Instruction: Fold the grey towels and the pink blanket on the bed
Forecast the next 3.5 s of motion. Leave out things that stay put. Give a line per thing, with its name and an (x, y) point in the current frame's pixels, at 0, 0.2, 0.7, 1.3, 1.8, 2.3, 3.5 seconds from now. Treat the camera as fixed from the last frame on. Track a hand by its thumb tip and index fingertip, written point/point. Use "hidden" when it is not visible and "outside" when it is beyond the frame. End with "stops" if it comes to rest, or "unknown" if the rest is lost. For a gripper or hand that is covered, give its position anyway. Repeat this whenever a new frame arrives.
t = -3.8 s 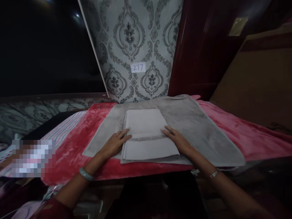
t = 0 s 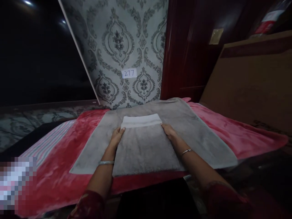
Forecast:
small grey and white towel: (145, 145) (145, 145) (143, 144) outside hidden hidden hidden
left hand: (127, 128)/(125, 129) (126, 128)/(125, 129) (127, 131)/(123, 121) (226, 103)/(213, 85) outside outside outside
right hand: (159, 123)/(158, 126) (160, 124)/(160, 128) (158, 131)/(159, 121) outside unknown

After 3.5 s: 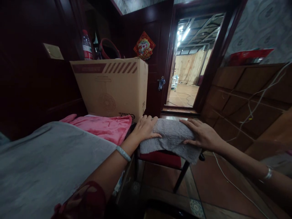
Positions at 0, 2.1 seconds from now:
small grey and white towel: (171, 137) (143, 163)
large grey towel: (46, 167) outside
left hand: (162, 138)/(156, 121) outside
right hand: (181, 140)/(178, 120) (118, 198)/(103, 189)

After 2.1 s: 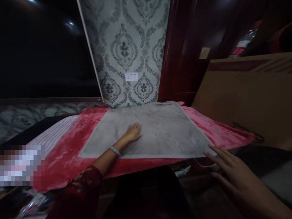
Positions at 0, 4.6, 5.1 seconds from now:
right hand: (214, 170)/(206, 153) (156, 112)/(155, 111) (166, 115)/(166, 112)

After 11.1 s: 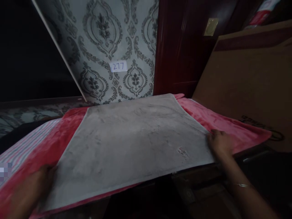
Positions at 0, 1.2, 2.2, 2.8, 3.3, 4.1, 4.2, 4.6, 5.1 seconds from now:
large grey towel: (132, 140) (140, 129) (140, 131) (140, 130) (138, 136) (144, 134) (145, 133) (142, 136) (142, 136)
left hand: (55, 166)/(58, 168) (134, 125)/(132, 118) (138, 125)/(135, 119) (102, 115)/(101, 113) (104, 118)/(103, 118) unknown
right hand: (206, 132)/(208, 130) (154, 116)/(150, 111) (154, 109)/(153, 106) (150, 116)/(148, 111) (149, 114)/(148, 111) (190, 126)/(191, 122) (186, 128)/(186, 125) (154, 153)/(150, 143) (150, 152)/(147, 144)

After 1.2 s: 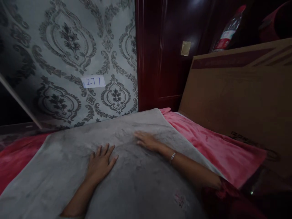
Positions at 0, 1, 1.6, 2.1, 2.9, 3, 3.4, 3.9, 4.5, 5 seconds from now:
large grey towel: (123, 161) (123, 164) (124, 160) (121, 172) (130, 164) (130, 165) (123, 179) (122, 182) (122, 180) (124, 176)
left hand: (114, 156)/(113, 146) (119, 157)/(116, 147) (70, 146)/(70, 141) (70, 152)/(71, 150) unknown
right hand: (140, 140)/(136, 133) (141, 129)/(140, 125) (136, 139)/(135, 132) (135, 137)/(134, 132) (184, 150)/(184, 144) (180, 155)/(179, 148) (142, 209)/(136, 188) (135, 214)/(130, 192) outside (117, 176)/(112, 159)

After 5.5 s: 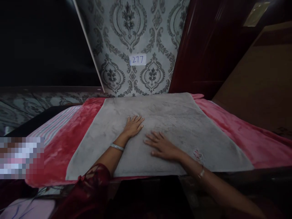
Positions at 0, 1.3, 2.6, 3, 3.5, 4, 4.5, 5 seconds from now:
large grey towel: (153, 131) (153, 134) (149, 132) (149, 132) (144, 134) (145, 129) stops
left hand: (142, 126)/(144, 119) (121, 127)/(124, 121) (90, 136)/(95, 130) (89, 135)/(95, 130) (116, 121)/(118, 117) (151, 125)/(152, 118) stops
right hand: (149, 154)/(144, 142) (122, 185)/(114, 163) (103, 146)/(100, 136) (91, 211)/(79, 195) (152, 124)/(154, 115) (180, 139)/(183, 131) (178, 120)/(179, 115) (203, 129)/(207, 123)

